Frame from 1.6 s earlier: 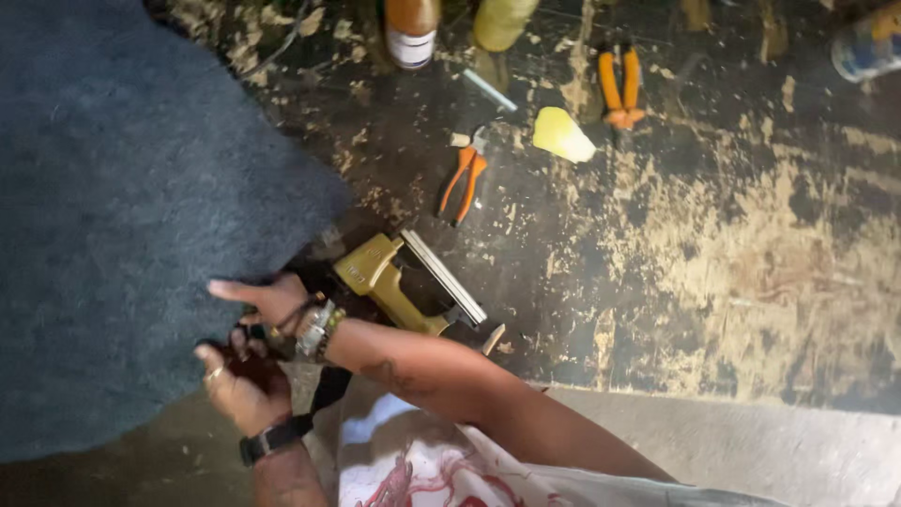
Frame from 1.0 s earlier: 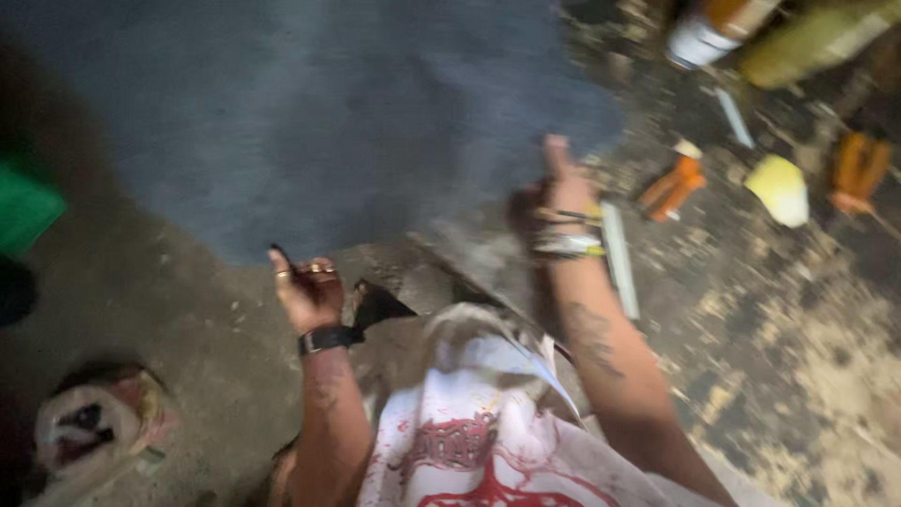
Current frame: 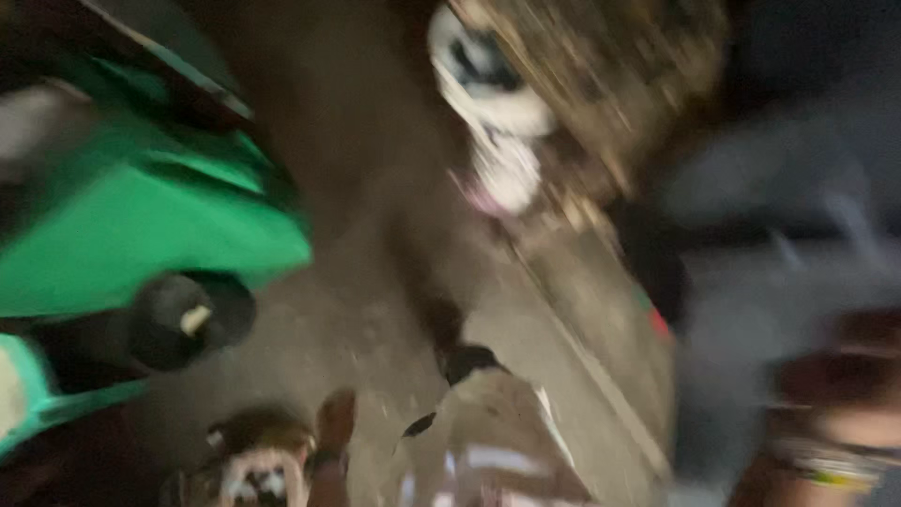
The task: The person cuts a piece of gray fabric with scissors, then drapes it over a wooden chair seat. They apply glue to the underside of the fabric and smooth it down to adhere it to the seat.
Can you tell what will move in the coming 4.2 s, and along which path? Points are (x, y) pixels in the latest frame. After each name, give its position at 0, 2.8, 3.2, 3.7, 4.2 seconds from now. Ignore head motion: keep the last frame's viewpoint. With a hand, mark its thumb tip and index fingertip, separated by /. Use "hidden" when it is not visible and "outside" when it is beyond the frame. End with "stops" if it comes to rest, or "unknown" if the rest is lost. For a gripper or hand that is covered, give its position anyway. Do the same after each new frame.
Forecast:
left hand: (354, 389)/(350, 387) (344, 24)/(352, 35) (288, 55)/(293, 71) (219, 110)/(227, 132) (314, 298)/(320, 306)
right hand: (896, 347)/(870, 326) outside outside (199, 132)/(204, 150) (309, 310)/(321, 318)

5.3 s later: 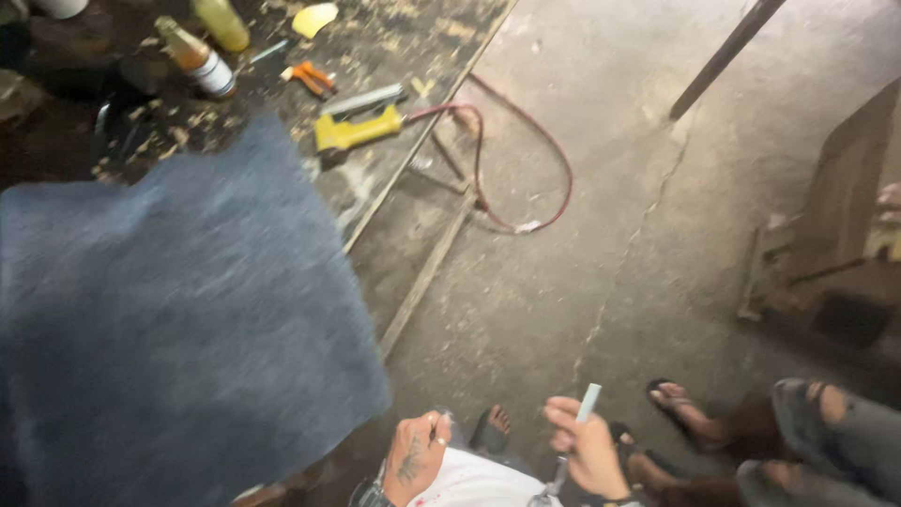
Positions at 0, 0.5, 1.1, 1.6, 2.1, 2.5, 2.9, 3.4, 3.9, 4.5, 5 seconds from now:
gray felt fabric piece: (183, 317) (183, 317) (227, 336) (209, 327) (210, 323) (216, 320) (255, 299) (261, 295) (275, 292) (272, 297) (280, 272)
large metal scissors: (577, 427) (551, 287) (331, 116) (294, 117) (286, 101) (288, 102) (285, 95) (277, 80) (318, 45) (336, 72) (256, 48)
left hand: (447, 422)/(435, 437) (475, 286)/(469, 293) (360, 246)/(364, 238) (315, 222)/(322, 238) (318, 221)/(348, 218) (321, 226)/(336, 223) (316, 224)/(333, 215) (318, 222)/(338, 215) (324, 216)/(338, 209) (316, 200)/(332, 201) (332, 204)/(335, 206)
right hand: (549, 427)/(546, 416) (523, 296)/(524, 306) (327, 129)/(331, 136) (256, 121)/(272, 116) (266, 115)/(267, 116) (268, 111)/(271, 109) (266, 108)/(266, 105) (271, 88)/(272, 90) (309, 56)/(315, 65) (330, 60)/(334, 85) (274, 77)/(274, 83)

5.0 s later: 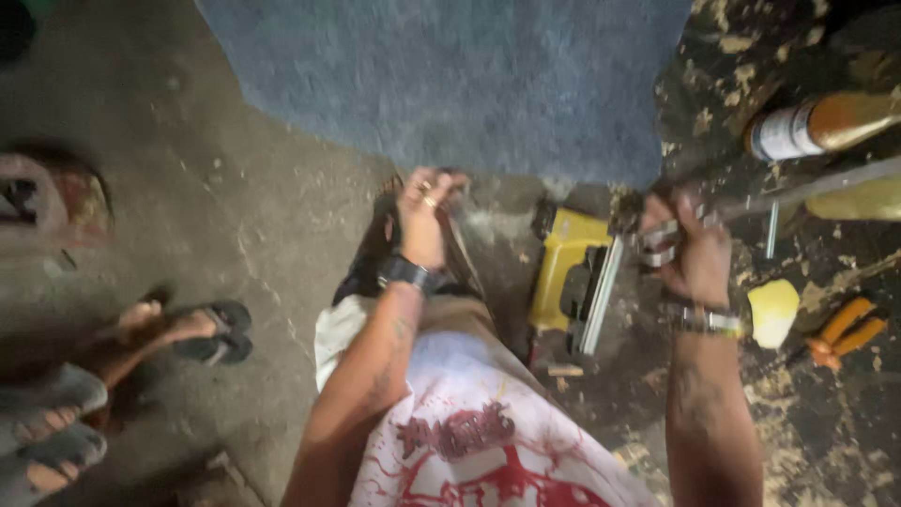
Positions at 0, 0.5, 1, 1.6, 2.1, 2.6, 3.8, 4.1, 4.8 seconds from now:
gray felt fabric piece: (458, 70) (455, 30) outside (456, 27) (466, 47) (471, 54) stops
large metal scissors: (732, 214) (732, 155) (742, 141) (732, 148) (729, 157) (739, 152) (736, 166) (735, 164) (769, 150)
left hand: (449, 177)/(451, 179) (434, 148)/(432, 174) (440, 134)/(438, 157) (445, 139)/(445, 161) (439, 164)/(449, 177) (447, 150)/(441, 181) (460, 153)/(454, 163) (459, 147)/(458, 171) (465, 150)/(463, 168)
right hand: (677, 211)/(672, 206) (662, 167)/(676, 160) (665, 177)/(679, 167) (670, 178)/(683, 168) (672, 183)/(686, 170) (676, 184)/(690, 171) (674, 180)/(693, 170) (664, 175)/(683, 166) (718, 205)/(720, 186)

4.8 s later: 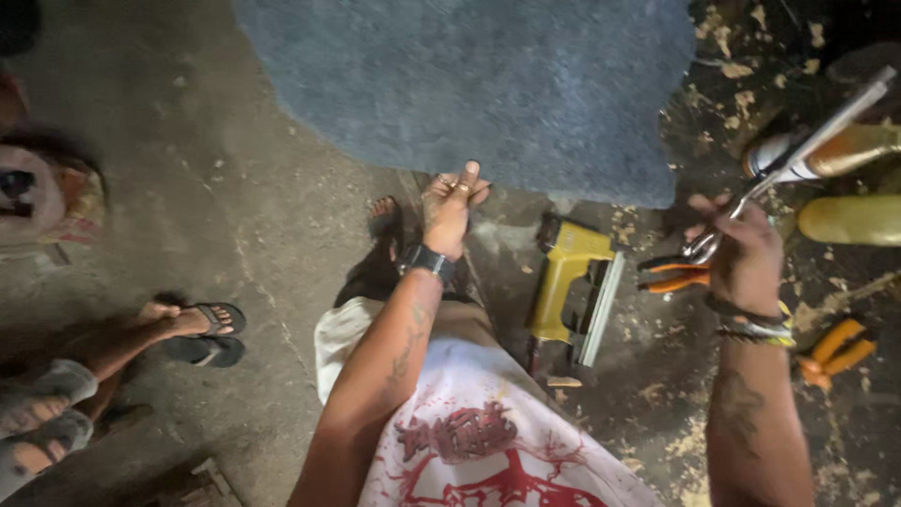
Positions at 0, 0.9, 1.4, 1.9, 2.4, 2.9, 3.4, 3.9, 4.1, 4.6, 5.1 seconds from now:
gray felt fabric piece: (479, 77) (490, 110) (489, 108) (487, 109) (486, 94) (484, 93) (494, 95) (492, 97) (491, 92) (489, 86) (465, 66)
large metal scissors: (767, 180) (735, 227) (700, 230) (693, 223) (674, 217) (634, 215) (623, 213) (604, 213) (585, 209) (554, 200) (536, 198)
left hand: (474, 168)/(472, 184) (570, 192)/(563, 196) (573, 192)/(566, 209) (576, 191)/(572, 213) (539, 180)/(526, 201) (503, 177)/(484, 198) (459, 165)/(444, 200) (446, 155)/(428, 189) (448, 157)/(432, 187) (424, 149)/(407, 189) (344, 124)/(335, 163)
right hand: (718, 231)/(720, 212) (748, 291)/(791, 256) (712, 276)/(737, 224) (715, 236)/(728, 222) (695, 233)/(712, 216) (673, 232)/(682, 213) (648, 243)/(669, 202) (626, 246)/(656, 212) (614, 240)/(653, 216) (579, 238)/(621, 210) (550, 227)/(587, 208)

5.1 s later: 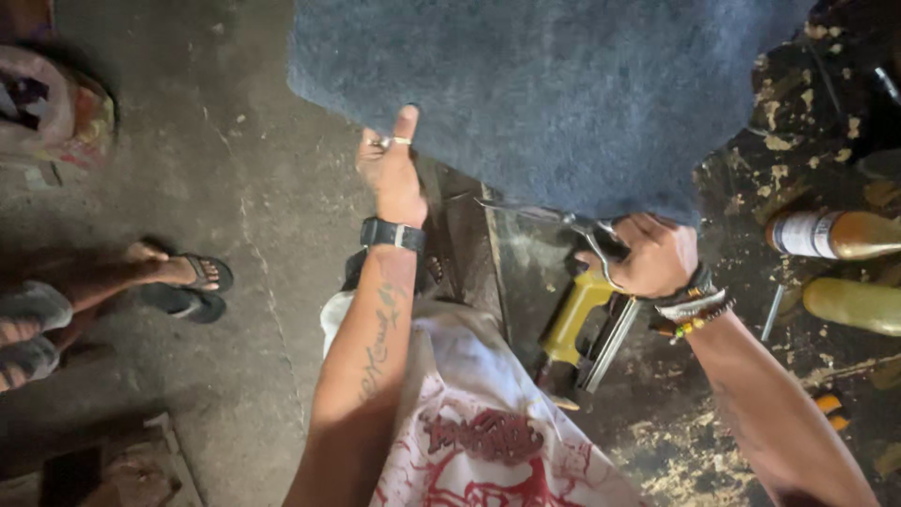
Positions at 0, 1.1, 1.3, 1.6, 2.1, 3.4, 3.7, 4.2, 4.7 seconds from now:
gray felt fabric piece: (535, 85) (528, 20) (523, 22) (511, 18) (516, 5) outside outside outside outside
large metal scissors: (570, 221) (426, 143) (393, 120) (372, 102) (318, 68) outside outside (179, 58) (644, 286)
left hand: (408, 111)/(389, 145) (313, 56)/(289, 77) (306, 56)/(282, 74) (279, 41)/(245, 36) (270, 42)/(258, 46) outside/(272, 1) outside outside outside
right hand: (577, 251)/(616, 240) (520, 214)/(544, 206) (502, 216)/(528, 196) (480, 207)/(505, 192) (458, 193)/(468, 167) (369, 134)/(400, 120) (343, 126)/(385, 106) (381, 196)/(378, 179) (612, 306)/(624, 312)

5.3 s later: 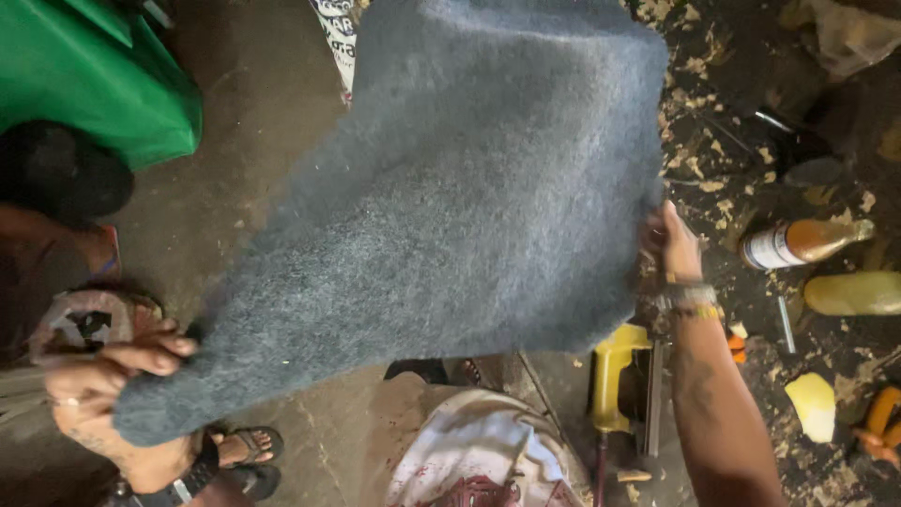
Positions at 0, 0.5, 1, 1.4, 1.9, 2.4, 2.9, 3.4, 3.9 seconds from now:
gray felt fabric piece: (458, 211) (475, 184) (498, 132) (515, 77) (503, 70) (491, 63) (487, 188) (497, 173) (502, 181)
large metal scissors: (663, 300) (668, 258) stops
left hand: (120, 375)/(128, 372) (260, 205)/(269, 167) (163, 8)/outside (284, 89)/(310, 109) (279, 86)/(272, 123) (175, 23)/(152, 55) (292, 245)/(287, 260) (316, 87)/(319, 80) (336, 128)/(313, 103)
right hand: (677, 219)/(661, 228) (643, 232)/(660, 243) (831, 72)/(834, 57) (772, 63)/(735, 73) (720, 63)/(723, 61) unknown

